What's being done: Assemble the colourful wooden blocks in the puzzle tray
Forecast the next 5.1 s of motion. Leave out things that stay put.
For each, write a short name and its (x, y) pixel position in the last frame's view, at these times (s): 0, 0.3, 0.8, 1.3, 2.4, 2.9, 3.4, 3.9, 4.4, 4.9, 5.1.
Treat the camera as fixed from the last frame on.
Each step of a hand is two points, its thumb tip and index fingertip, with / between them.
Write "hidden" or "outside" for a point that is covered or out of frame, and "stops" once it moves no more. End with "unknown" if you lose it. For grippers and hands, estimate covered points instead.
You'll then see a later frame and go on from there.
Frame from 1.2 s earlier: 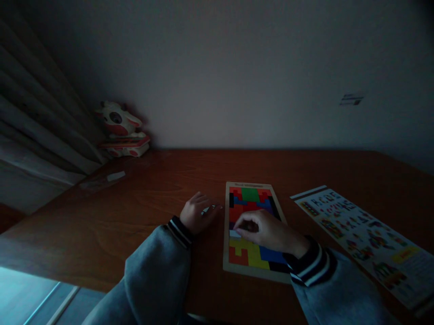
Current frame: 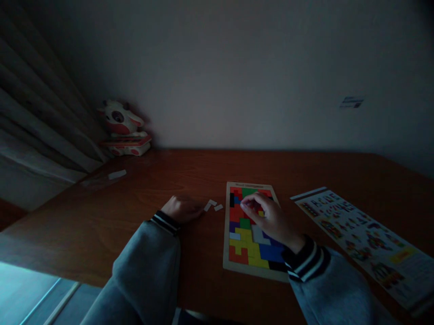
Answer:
small white block: (218, 208) (218, 208) (239, 207) (255, 231) (259, 234) stops
small white block: (213, 202) (213, 202) (213, 202) (213, 202) (213, 202) (213, 209) (250, 226) (253, 228) stops
left hand: (202, 209)/(203, 208) (218, 205)/(219, 202) (242, 205)/(239, 200) (218, 201)/(221, 198) (210, 211)/(213, 203) (214, 216)/(217, 206) (248, 230)/(249, 222) (257, 252)/(258, 243) (218, 214)/(221, 209) (205, 211)/(209, 207) (208, 212)/(214, 209)
right hand: (243, 206)/(242, 206) (239, 213)/(237, 207) (242, 209)/(240, 204) (256, 235)/(258, 236) (272, 215)/(268, 210) (273, 214)/(268, 210) (271, 215)/(266, 212) stops

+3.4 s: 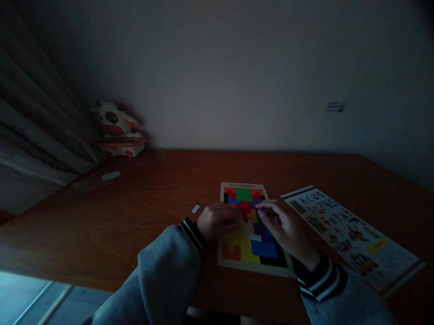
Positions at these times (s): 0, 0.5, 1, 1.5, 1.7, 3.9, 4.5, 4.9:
small white block: (242, 223) (245, 225) (248, 226) (248, 226) (248, 226) (248, 226) (250, 231) (252, 234)
small white block: (196, 209) (196, 209) (201, 209) (205, 209) (207, 209) hidden (246, 209) (241, 212)
left hand: (240, 227)/(242, 220) (249, 248)/(250, 239) (212, 213)/(215, 208) (199, 210)/(204, 207) (203, 211)/(208, 209) (217, 209)/(220, 208) (244, 219)/(244, 210) (241, 217)/(242, 214)

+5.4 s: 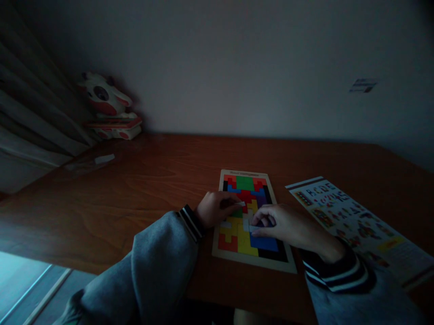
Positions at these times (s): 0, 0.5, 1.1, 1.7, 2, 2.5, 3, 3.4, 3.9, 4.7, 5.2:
small white block: (252, 227) (251, 227) (254, 210) (251, 214) (249, 217) (247, 223) (246, 217) (251, 219) stops
right hand: (253, 232)/(254, 229) (252, 231)/(255, 229) (252, 211)/(250, 208) (249, 219)/(248, 211) (249, 212)/(249, 204) (245, 232)/(247, 220) (245, 215)/(250, 212) (248, 205)/(247, 205) (253, 226)/(258, 216) (259, 225)/(254, 218) (258, 209)/(256, 213)

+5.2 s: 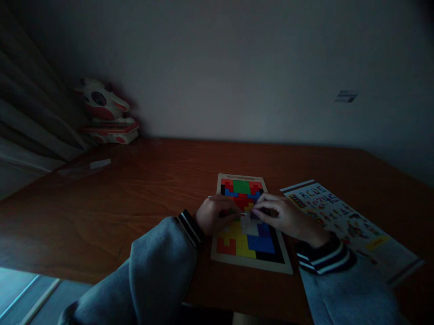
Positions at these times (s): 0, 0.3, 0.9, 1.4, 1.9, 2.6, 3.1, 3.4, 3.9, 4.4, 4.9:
small white block: (242, 214) (251, 223) hidden hidden (261, 227) stops
purple block: (255, 215) (257, 206) (259, 197) (248, 205) (210, 183) (216, 190) (217, 190) (217, 191) (219, 193) (225, 194) hidden
purple block: hidden (263, 230) (263, 230) (263, 230) (263, 230) (263, 230) (263, 230) (263, 230) (263, 230) (263, 197) (256, 209)
left hand: (242, 216)/(243, 214) (248, 229)/(252, 225) (250, 241)/(249, 235) (245, 217)/(243, 203) (211, 184)/(210, 179) (212, 198)/(218, 193) (211, 198)/(219, 194) (211, 199)/(219, 195) (211, 198)/(220, 196) (219, 200)/(225, 195) (225, 210)/(233, 207)
right hand: (255, 212)/(253, 216) (256, 203)/(254, 208) (261, 195)/(257, 197) (251, 203)/(247, 206) (257, 213)/(256, 211) (262, 237)/(260, 227) (260, 235)/(262, 228) (261, 239)/(259, 226) (260, 239)/(261, 229) (261, 201)/(259, 201) (259, 211)/(253, 207)

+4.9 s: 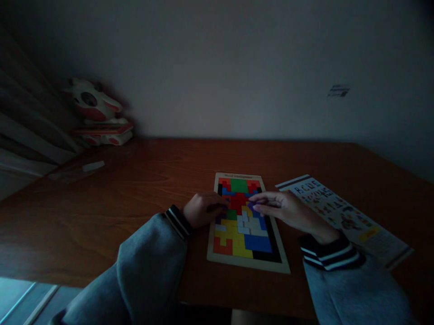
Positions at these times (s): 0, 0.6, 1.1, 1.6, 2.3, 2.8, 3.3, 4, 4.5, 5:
purple block: hidden hidden hidden hidden (248, 197) (243, 201) (240, 203) stops
purple block: (252, 206) (250, 223) stops
left hand: (222, 208)/(229, 205) (224, 209)/(231, 207) (223, 208)/(232, 207) (237, 219)/(246, 217) (239, 213)/(238, 211) stops
right hand: (255, 208)/(250, 204) (249, 223)/(248, 214) (249, 207)/(253, 206) (243, 218)/(240, 206) (252, 198)/(249, 195) (248, 202)/(247, 200) (260, 226)/(257, 209) (266, 222)/(259, 209) (264, 223)/(256, 210) (264, 220)/(256, 210)

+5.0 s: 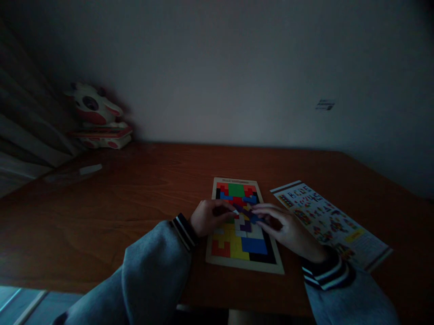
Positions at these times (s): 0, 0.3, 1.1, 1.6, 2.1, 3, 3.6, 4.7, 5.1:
small white block: (236, 212) (235, 211) (238, 195) (235, 191) (227, 186) hidden hidden hidden hidden
purple block: (237, 208) (233, 208) (237, 199) (234, 195) (224, 185) (234, 199) stops
dark blue block: (254, 218) (257, 218) (247, 197) (243, 192) (255, 197) (246, 192) (257, 198) (249, 199) (248, 198)
left hand: (235, 216)/(235, 213) (236, 215)/(233, 205) (239, 200)/(239, 200) (237, 195)/(237, 194) (227, 188)/(225, 180) (237, 199)/(232, 199) (234, 195)/(230, 199) stops
right hand: (260, 223)/(251, 214) (259, 223)/(254, 213) (247, 194)/(247, 194) (242, 188)/(237, 191) (248, 204)/(248, 197) (241, 198)/(237, 196) (261, 199)/(255, 199) (255, 203)/(249, 204) (251, 203)/(249, 203)

